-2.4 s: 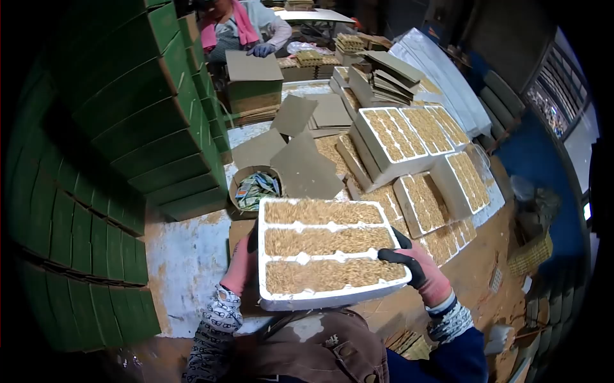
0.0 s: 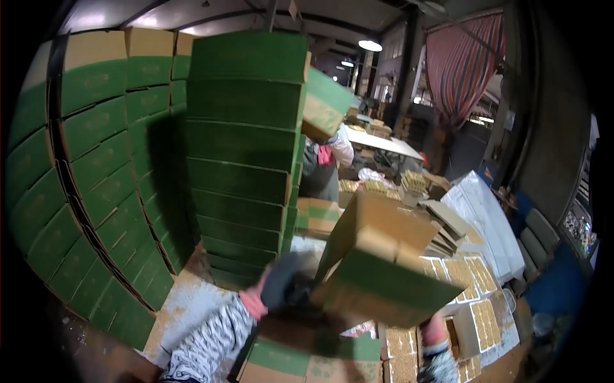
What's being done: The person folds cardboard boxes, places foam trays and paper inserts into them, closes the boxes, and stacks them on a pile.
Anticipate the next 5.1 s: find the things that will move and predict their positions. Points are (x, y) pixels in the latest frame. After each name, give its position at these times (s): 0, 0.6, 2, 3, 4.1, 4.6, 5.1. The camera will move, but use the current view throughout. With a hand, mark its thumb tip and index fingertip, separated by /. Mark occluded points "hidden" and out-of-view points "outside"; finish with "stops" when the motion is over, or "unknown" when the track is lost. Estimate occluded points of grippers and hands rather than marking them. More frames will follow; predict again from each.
green cardboard box: (384, 263) (264, 18) (198, 49) hidden hidden hidden hidden
stack of green boxes: (245, 168) (248, 148) (198, 162) (218, 191) stops
green cardboard box: (307, 359) hidden hidden (346, 373) (333, 360) (326, 351) (332, 356)
white foam tray of husks: (443, 276) (443, 276) (443, 276) (443, 276) (443, 276) (431, 282) (353, 340)
left hand: (298, 278)/(303, 259) (189, 76)/(194, 73) (181, 208)/(161, 194) outside (274, 341)/(281, 328) (282, 331)/(282, 319) (298, 322)/(303, 321)
right hand: (432, 298)/(418, 292) (322, 51)/(319, 38) (220, 250)/(241, 229) (428, 354)/(434, 341) outside/(381, 378) (428, 299)/(435, 307) (397, 358)/(396, 342)

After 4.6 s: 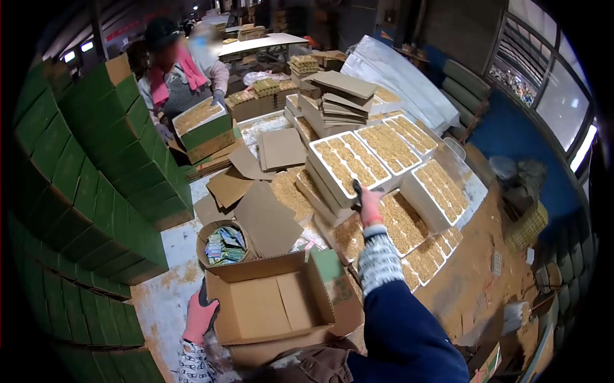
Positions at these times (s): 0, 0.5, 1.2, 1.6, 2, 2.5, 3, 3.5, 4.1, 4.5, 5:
green cardboard box: (271, 299) (275, 307) (275, 307) (275, 307) (276, 320) (277, 304) (211, 295) (167, 320) stops
white foam tray of husks: (349, 165) (283, 282) (285, 309) (285, 309) (285, 309) hidden hidden hidden hidden hidden hidden
small printed paper insert: hidden hidden (212, 242) (208, 246) (264, 315) hidden hidden hidden hidden hidden hidden
brown cardboard sheet: (267, 218) (267, 218) (267, 218) (263, 224) (239, 272) (280, 306) (210, 298) (167, 324) stops
green cardboard box: (263, 307) (263, 307) (263, 307) (263, 307) (263, 307) (263, 307) (263, 307) (263, 307) (288, 311) (323, 330) (270, 313)
left hand: (215, 303)/(210, 289) (219, 289)/(225, 282) (225, 256)/(215, 247) (215, 265)/(206, 255) (226, 324)/(205, 300) (259, 331)/(251, 306) (167, 318)/(163, 315) (226, 367)/(216, 360) (273, 375)/(266, 342) (257, 354)/(260, 342) (250, 324)/(239, 309)
right hand: (356, 185)/(371, 188) (340, 293)/(327, 273) (266, 228)/(272, 211) (288, 218)/(290, 206) (299, 281)/(280, 278) (316, 287)/(320, 278) (253, 308)/(248, 294) (211, 326)/(209, 300) (357, 324)/(354, 302) (374, 280)/(387, 257) (307, 301)/(303, 282)

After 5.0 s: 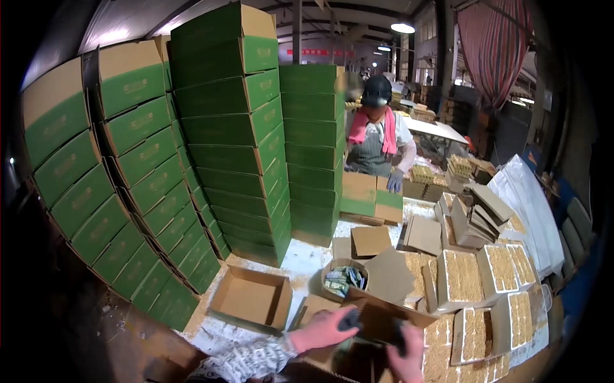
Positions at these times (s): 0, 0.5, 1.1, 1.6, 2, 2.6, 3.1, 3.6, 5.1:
green cardboard box: (365, 340) (366, 344) (357, 343) (365, 337) (340, 368) (359, 346) (357, 333) (357, 333) (270, 293)
white foam tray of husks: (462, 278) (462, 278) (462, 278) (448, 291) (374, 325) (357, 317) (357, 317) (357, 317) hidden
brown cardboard sheet: (390, 276) (390, 276) (390, 276) (390, 276) (390, 276) (390, 276) (387, 274) (415, 254) (265, 299)
left hand: (351, 337)/(348, 324) (336, 341)/(332, 309) (316, 322)/(313, 303) (331, 313)/(331, 305) (316, 318)/(314, 310) (337, 280)/(339, 276) (335, 281)/(336, 279) (344, 291)/(341, 280) (206, 301)/(211, 296)
right hand: (399, 344)/(408, 329) (418, 311)/(433, 293) (444, 317)/(448, 313) (457, 329)/(468, 320) (408, 353)/(415, 333) (391, 337)/(395, 334) (404, 284)/(413, 276) (434, 288)/(439, 273) (295, 307)/(300, 298)

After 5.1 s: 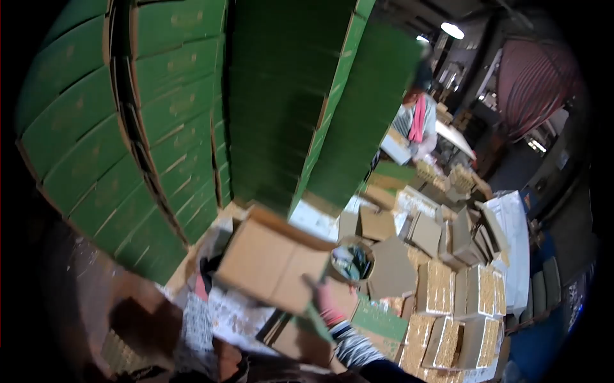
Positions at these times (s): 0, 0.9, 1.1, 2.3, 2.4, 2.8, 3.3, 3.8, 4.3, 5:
stack of green boxes: (283, 110) (287, 84) (293, 92) (281, 110) stops
green cardboard box: (276, 260) (258, 251) stops
brown cardboard sheet: (273, 268) (254, 252) stops
green cardboard box: (350, 330) (350, 330) (350, 330) (350, 330) (351, 335) (405, 371) (412, 354) (412, 354) (401, 334) (369, 331)
left hand: (199, 257)/(204, 251) (216, 284)/(222, 278) (225, 284)/(230, 279) (298, 348)/(291, 318) (302, 364)/(305, 327) outside/(346, 372) (351, 363)/(356, 352) (367, 355)/(364, 344) (381, 323)/(381, 305) (338, 312)/(335, 277)
right hand: (307, 283)/(311, 273) outside outside (384, 354)/(392, 351) (375, 374)/(378, 373) (444, 341)/(457, 335) (438, 339)/(452, 326) (444, 337)/(455, 326) (422, 332)/(432, 316) (402, 325)/(420, 306)

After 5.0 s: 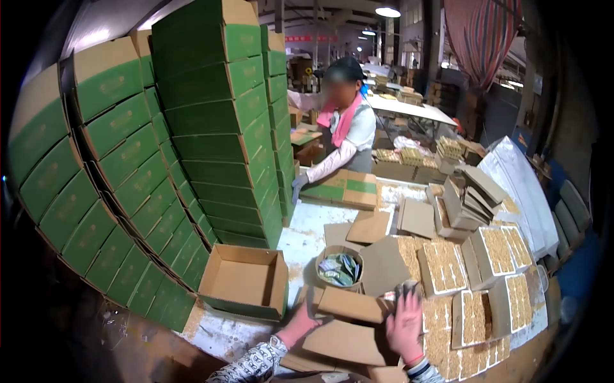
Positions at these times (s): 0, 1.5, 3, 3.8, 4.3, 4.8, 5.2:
green cardboard box: (350, 330) (356, 334) (368, 330) (367, 335) (370, 333) (298, 267) (235, 267)
white foam tray of husks: (443, 364) (457, 340) (367, 328) hidden hidden hidden hidden
brown cardboard sheet: (384, 266) (384, 266) (392, 256) (362, 337) (366, 336) (300, 279) (230, 268)
left hand: (324, 319)/(312, 288) (313, 310)/(308, 301) (350, 270)/(345, 258) (329, 334)/(322, 315) (344, 337)/(329, 322) (192, 289)/(201, 283) (202, 315)/(199, 308)
right hand: (389, 318)/(403, 295) (460, 377)/(469, 370) (416, 261)/(422, 254) (398, 350)/(397, 331) (401, 338)/(401, 334) (340, 285)/(333, 279) (311, 299)/(318, 289)

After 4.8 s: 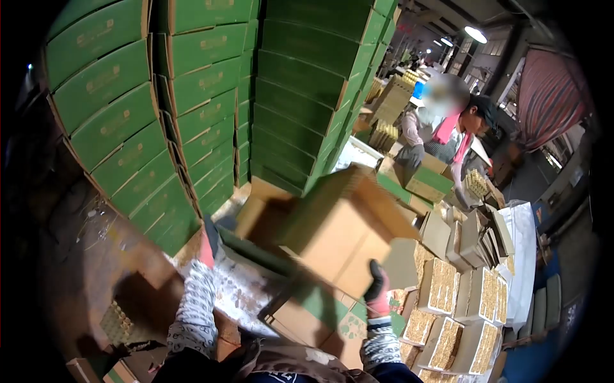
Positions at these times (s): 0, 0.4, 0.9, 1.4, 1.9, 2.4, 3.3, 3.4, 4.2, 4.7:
green cardboard box: (345, 235) (270, 210) stops
brown cardboard sheet: (345, 247) (266, 210) stops
green cardboard box: (321, 321) (321, 321) (380, 331) (450, 332) (405, 324) (411, 328) (381, 327) (375, 325) (369, 326) (380, 321)
white foam tray of husks: (441, 345) (441, 345) (441, 345) (441, 345) (441, 345) (441, 345) (449, 336) (445, 326) (358, 325) (358, 325)
small printed paper insert: hidden hidden hidden hidden hidden hidden hidden hidden (358, 239) (380, 255)
left hand: (210, 218)/(221, 213) (208, 248)/(205, 239) unknown
right hand: (375, 266)/(367, 258) (337, 269)/(344, 261) unknown

